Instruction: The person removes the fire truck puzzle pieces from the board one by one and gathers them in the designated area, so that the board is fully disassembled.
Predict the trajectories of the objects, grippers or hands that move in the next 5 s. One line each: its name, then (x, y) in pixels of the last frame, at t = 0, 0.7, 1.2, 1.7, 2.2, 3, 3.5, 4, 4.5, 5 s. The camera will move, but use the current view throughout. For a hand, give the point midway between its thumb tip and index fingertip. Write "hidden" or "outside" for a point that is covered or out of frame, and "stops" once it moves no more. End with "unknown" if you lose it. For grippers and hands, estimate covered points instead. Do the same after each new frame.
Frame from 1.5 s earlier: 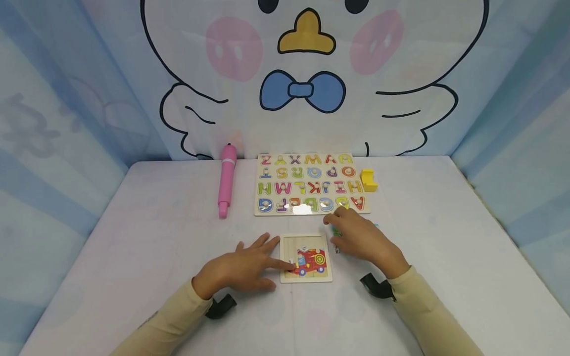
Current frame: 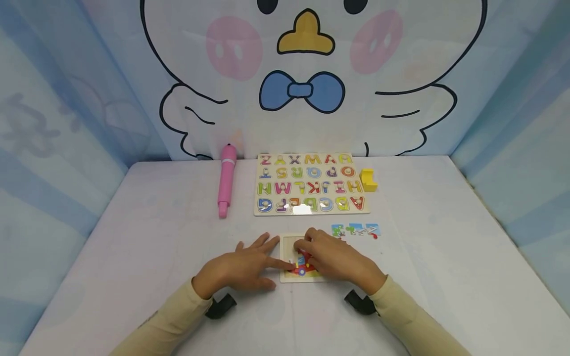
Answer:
fire truck puzzle piece with red body and blue window: (303, 259) (303, 258) (303, 257) (304, 255) (345, 239) (363, 249) stops
right hand: (303, 255) (302, 254) (301, 253) (303, 252) (344, 239) (362, 242) stops

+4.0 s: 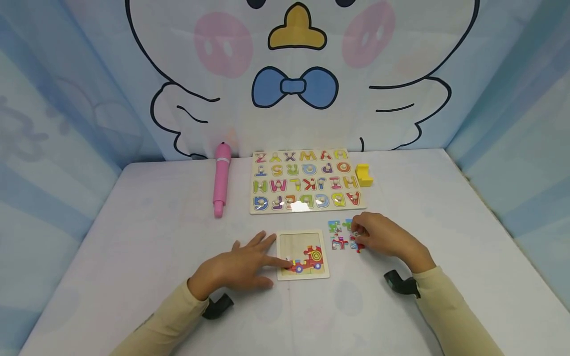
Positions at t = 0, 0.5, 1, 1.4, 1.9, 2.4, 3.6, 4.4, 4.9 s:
right hand: (355, 237) (355, 238) (355, 238) (355, 238) (325, 239) (312, 253) stops

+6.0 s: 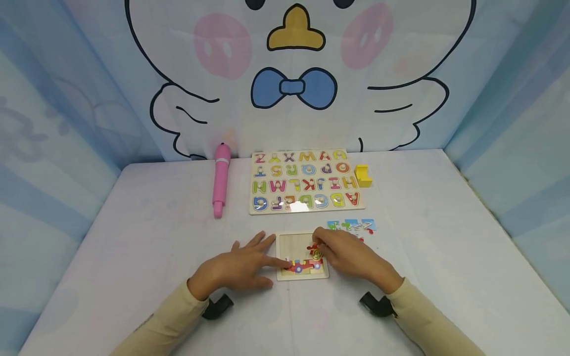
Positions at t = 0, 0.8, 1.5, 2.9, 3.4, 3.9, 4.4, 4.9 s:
fire truck puzzle piece with yellow hose reel: (314, 251) (369, 234) (375, 242) stops
right hand: (318, 248) (371, 233) (376, 241) (375, 240) (376, 240) (352, 234) (297, 255) (289, 262)

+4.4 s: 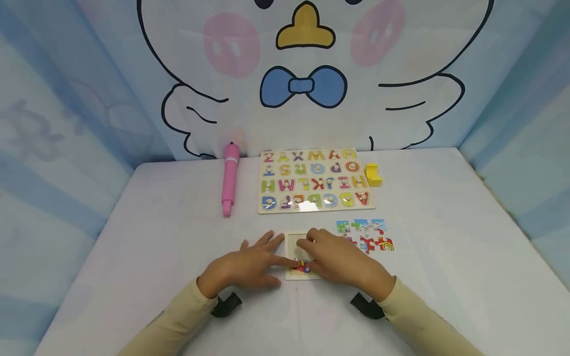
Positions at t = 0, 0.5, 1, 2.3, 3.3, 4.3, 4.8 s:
fire truck puzzle piece with red front bumper: (296, 268) (296, 268) (296, 268) (298, 263) (298, 261) (305, 254) (343, 258)
right hand: (306, 255) (297, 262) (296, 265) (299, 262) (300, 258) (305, 248) (344, 252)

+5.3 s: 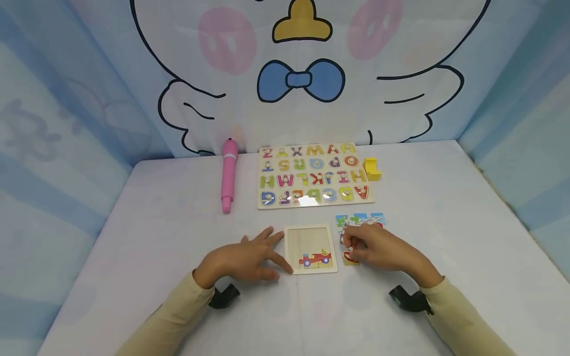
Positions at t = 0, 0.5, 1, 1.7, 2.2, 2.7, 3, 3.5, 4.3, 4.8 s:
right hand: (351, 252) (351, 251) (350, 249) (351, 250) (351, 249) (343, 246) (320, 243) (307, 259) stops

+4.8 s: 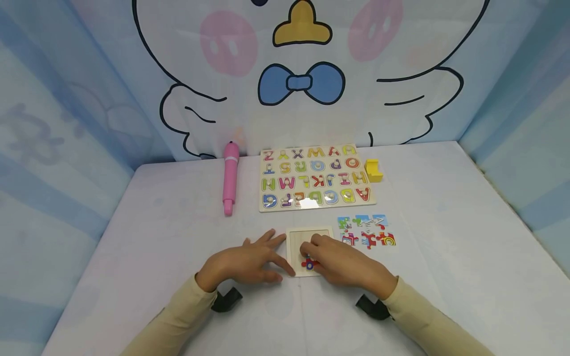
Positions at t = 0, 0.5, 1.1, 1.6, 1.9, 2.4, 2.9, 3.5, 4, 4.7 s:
fire truck puzzle piece with blue front wheel: (309, 265) (310, 265) (309, 263) (309, 261) (320, 248) (369, 249) (369, 258) stops
right hand: (310, 262) (310, 262) (311, 259) (313, 257) (323, 246) (369, 248) (370, 254) (367, 256) stops

